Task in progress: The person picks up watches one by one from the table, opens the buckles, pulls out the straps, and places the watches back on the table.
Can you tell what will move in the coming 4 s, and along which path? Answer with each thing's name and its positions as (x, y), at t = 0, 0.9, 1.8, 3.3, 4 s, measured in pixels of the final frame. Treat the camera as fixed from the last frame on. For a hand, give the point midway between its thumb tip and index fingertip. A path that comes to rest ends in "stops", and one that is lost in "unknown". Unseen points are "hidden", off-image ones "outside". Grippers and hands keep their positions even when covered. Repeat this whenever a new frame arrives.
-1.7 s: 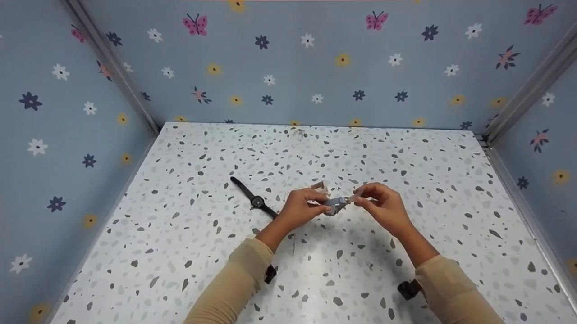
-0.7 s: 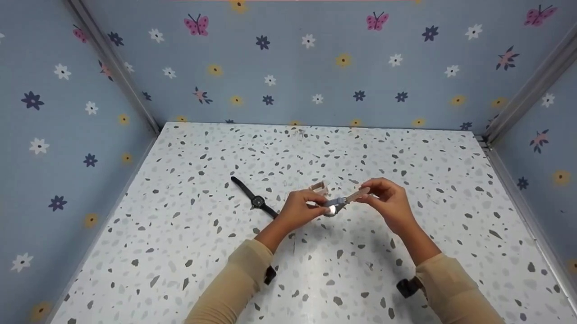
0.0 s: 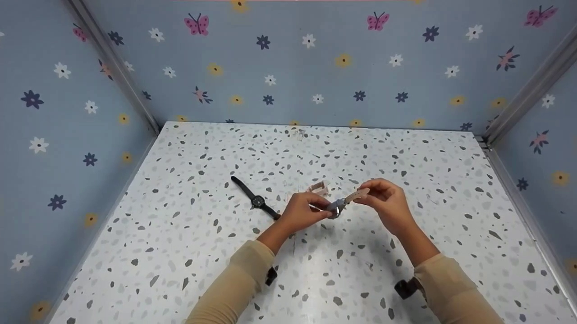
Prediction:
left hand: (325, 206) (336, 201) (336, 202) (330, 206) (328, 203)

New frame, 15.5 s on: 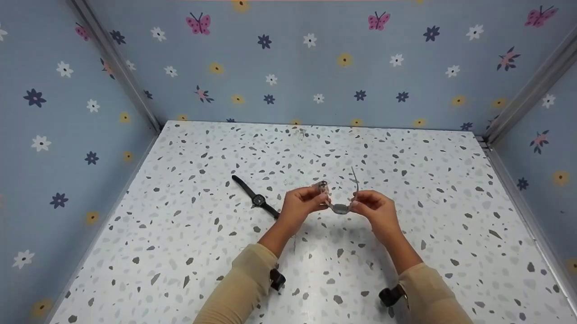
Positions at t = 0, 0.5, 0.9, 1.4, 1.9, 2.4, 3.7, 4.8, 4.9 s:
blue-grey wristwatch: (340, 209) (344, 206) (346, 203) (345, 208) (345, 209) (344, 209) (345, 204) (362, 198) (364, 198)
left hand: (321, 189) (318, 193) (315, 193) (326, 203) (337, 208) (335, 203) (336, 200) (321, 196) (320, 195)
right hand: (346, 195) (351, 191) (353, 188) (348, 192) (345, 193) (347, 192) (353, 184) (371, 184) (372, 184)

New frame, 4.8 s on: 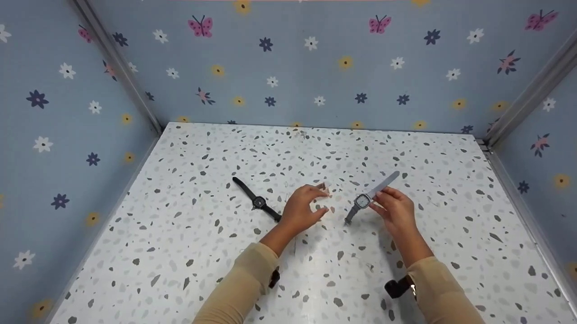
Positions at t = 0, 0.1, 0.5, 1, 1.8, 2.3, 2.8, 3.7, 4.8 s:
blue-grey wristwatch: (362, 201) (364, 200) (370, 201) (374, 203) (375, 204) (375, 204) (374, 205) (385, 201) (385, 201)
pale pink wristwatch: (321, 189) (321, 189) (321, 189) (321, 189) (317, 190) (318, 190) (319, 191) (325, 192) (337, 197)
left hand: (321, 198) (321, 197) (319, 195) (312, 187) (308, 187) (308, 188) (308, 190) (317, 186) (324, 196)
right hand: (372, 186) (373, 186) (378, 187) (383, 188) (384, 190) (388, 192) (391, 191) (378, 187) (356, 194)

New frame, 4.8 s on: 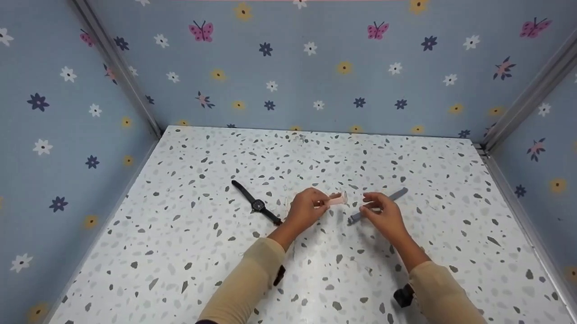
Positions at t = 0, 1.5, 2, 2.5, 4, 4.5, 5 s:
pale pink wristwatch: (335, 200) (342, 207) (341, 205) (340, 202) (337, 211) stops
right hand: (355, 197) (345, 197) (345, 196) (343, 197) (334, 204) stops

